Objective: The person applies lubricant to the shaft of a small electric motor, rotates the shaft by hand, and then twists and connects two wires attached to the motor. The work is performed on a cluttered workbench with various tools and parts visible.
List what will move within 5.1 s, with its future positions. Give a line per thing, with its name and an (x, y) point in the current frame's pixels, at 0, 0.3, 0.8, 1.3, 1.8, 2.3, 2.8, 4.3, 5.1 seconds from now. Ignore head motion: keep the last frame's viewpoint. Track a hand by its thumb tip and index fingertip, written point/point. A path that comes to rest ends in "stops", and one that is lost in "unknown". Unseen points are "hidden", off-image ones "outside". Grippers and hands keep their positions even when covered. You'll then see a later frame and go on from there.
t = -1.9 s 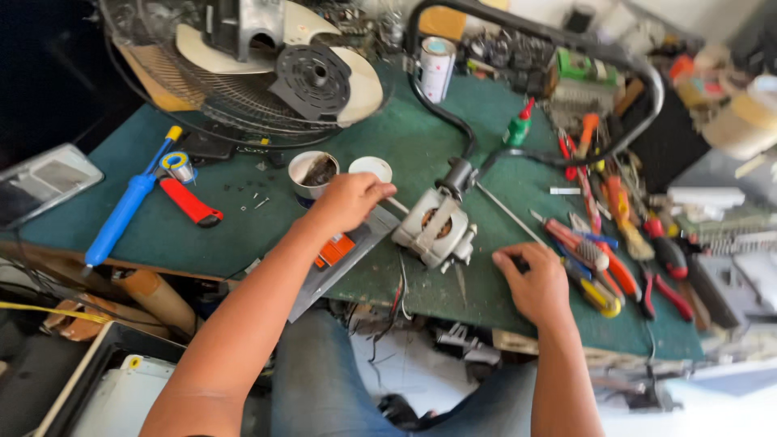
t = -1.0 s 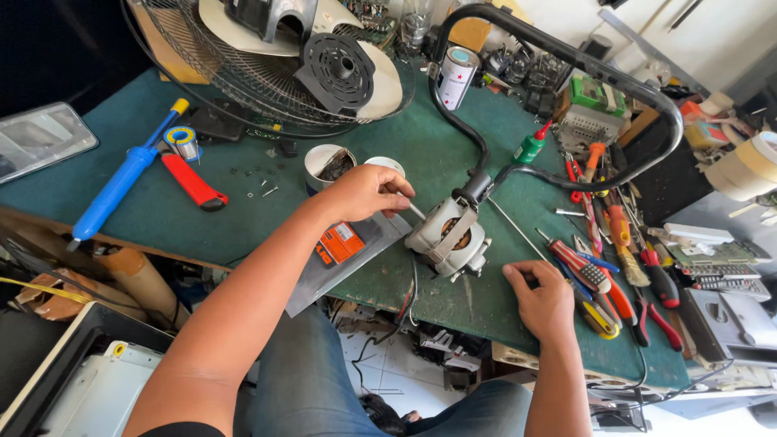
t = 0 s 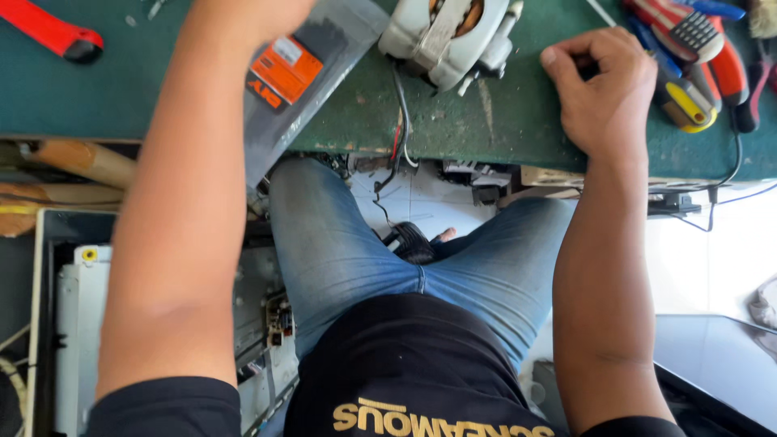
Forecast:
grey electric fan motor on black tubular stand: (450, 13) (453, 12) (453, 12) (453, 12) (453, 12) (453, 12) (453, 12) (448, 9) (505, 8)
motor wires with small black capacitor: (397, 148) (397, 148) (398, 144) (441, 129) (416, 137) (397, 140) (402, 111) (467, 111) (467, 111)
right hand: (550, 54)/(557, 57) (528, 137)/(518, 150) (417, 173)/(410, 168) (478, 134)/(471, 125) (462, 135)/(451, 132) (434, 156)/(429, 140) (435, 125)/(438, 100) (508, 65)/(529, 20) (561, 50)/(573, 7)

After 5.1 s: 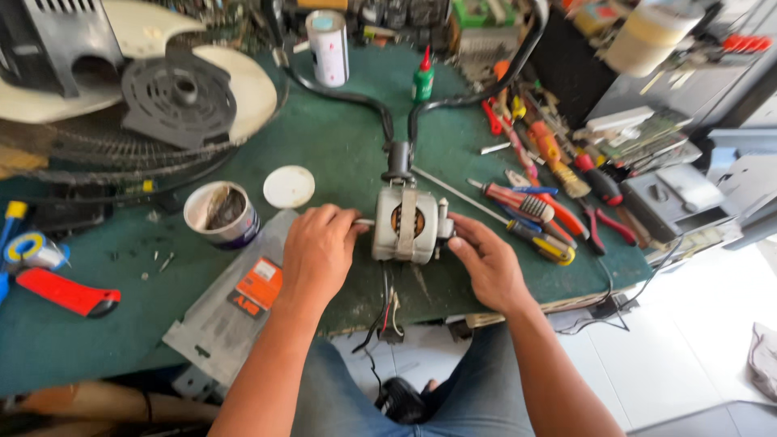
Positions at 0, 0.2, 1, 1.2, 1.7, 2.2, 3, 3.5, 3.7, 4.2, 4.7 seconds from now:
motor wires with small black capacitor: (388, 313) (388, 313) (390, 321) (398, 327) (419, 328) (407, 329) (396, 324) (388, 322) stops
left hand: (362, 228)/(355, 220) (361, 238)/(357, 225) (363, 311)/(354, 281) (365, 284)/(358, 258) (402, 322)/(396, 303) (390, 322)/(378, 302) (384, 318)/(374, 309) (384, 321)/(368, 304) (384, 319)/(371, 309) (389, 319)/(374, 318) (390, 317)/(369, 308)
right hand: (451, 240)/(450, 215) (446, 250)/(448, 222) (393, 346)/(407, 327) (400, 347)/(410, 337) (407, 342)/(430, 327) (420, 314)/(424, 304) (395, 310)/(394, 306) (391, 305)/(387, 310) (390, 309)/(390, 307) (399, 312)/(391, 308) (397, 303)/(388, 303)

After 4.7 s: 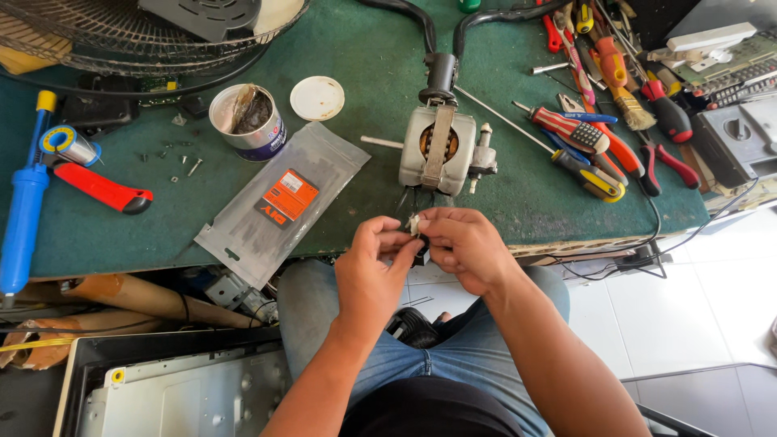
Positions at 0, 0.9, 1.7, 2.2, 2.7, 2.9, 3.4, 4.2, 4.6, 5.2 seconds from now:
motor wires with small black capacitor: (416, 232) (417, 234) (428, 241) (430, 236) (437, 229) (434, 229) (438, 230) (432, 233) (426, 237) (417, 239)
left hand: (416, 237)/(395, 225) (400, 241)/(400, 212) (430, 242)/(404, 212) (414, 230)/(424, 225) (417, 231)/(428, 226) (416, 230)/(428, 215) (436, 225)/(428, 218) (429, 226)/(424, 218) (425, 231)/(420, 218) (402, 233)/(411, 220)
right hand: (424, 225)/(414, 225) (419, 239)/(424, 226) (435, 231)/(433, 226) (440, 224)/(433, 224) (444, 221)/(439, 220) (445, 228)/(440, 226) (450, 226)/(446, 226) (444, 225)/(441, 227) (441, 227)/(440, 231) (447, 222)/(449, 222)

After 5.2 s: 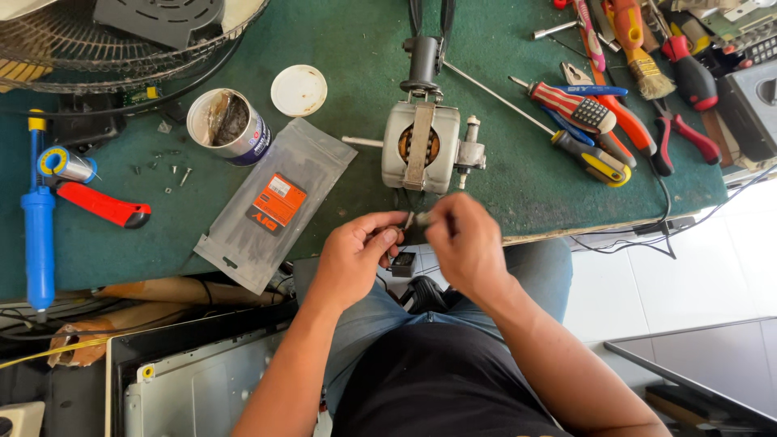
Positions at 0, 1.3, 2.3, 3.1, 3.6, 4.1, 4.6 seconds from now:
left hand: (391, 232)/(399, 217) (404, 200)/(405, 203) (386, 203)/(385, 200) (414, 234)/(411, 224) (402, 232)/(400, 212) (401, 232)/(403, 210) (403, 223)/(395, 215)
right hand: (436, 217)/(438, 218) (432, 228)/(424, 230) (428, 284)/(420, 277) (422, 247)/(430, 247) (434, 227)/(432, 222) (417, 218)/(413, 222) (405, 221)/(404, 221)

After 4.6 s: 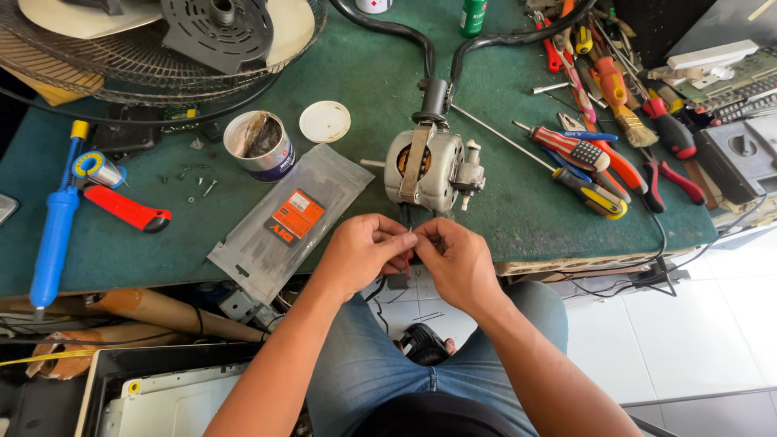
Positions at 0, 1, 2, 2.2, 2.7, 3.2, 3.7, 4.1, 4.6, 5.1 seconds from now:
motor wires with small black capacitor: (407, 251) (409, 243) (408, 244) (410, 249) (412, 254) (415, 252) (422, 249) (413, 247) (414, 246) (423, 249)
left hand: (416, 240)/(407, 236) (404, 235)/(404, 239) (398, 229)/(399, 233) (400, 240)/(400, 241) (404, 249)/(404, 242) (396, 242)/(404, 243) (411, 239)/(414, 241) (406, 233)/(410, 238) (404, 231)/(413, 241) (408, 245)/(417, 237)
right hand: (417, 239)/(416, 241) (422, 238)/(419, 243) (420, 239)/(417, 244) (423, 241)/(422, 241) (437, 244)/(435, 236) (419, 240)/(419, 253) (429, 244)/(425, 249) (421, 248)/(425, 245) (416, 253)/(431, 233) (439, 238)/(431, 241)

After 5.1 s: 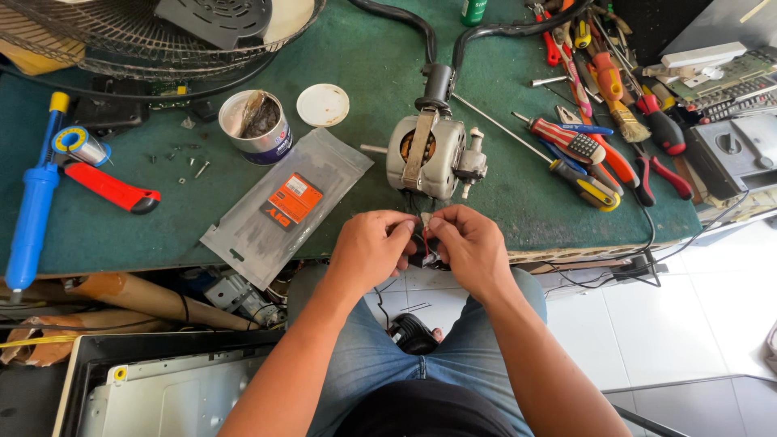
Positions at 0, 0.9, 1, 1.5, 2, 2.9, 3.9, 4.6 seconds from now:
motor wires with small black capacitor: (424, 235) (424, 235) (423, 235) (420, 234) (415, 234) (415, 237) (406, 233) (413, 238)
left hand: (410, 231)/(418, 224) (423, 236)/(419, 235) (423, 235)/(419, 233) (418, 228)/(414, 228) (413, 229)/(415, 229) (408, 211)/(413, 220) (401, 200)/(405, 207) (412, 204)/(411, 209)
right hand: (439, 225)/(431, 228) (433, 218)/(435, 217) (433, 217)/(436, 215) (428, 224)/(425, 218) (425, 216)/(426, 213) (429, 220)/(427, 213) (422, 250)/(415, 249) (440, 244)/(434, 235)

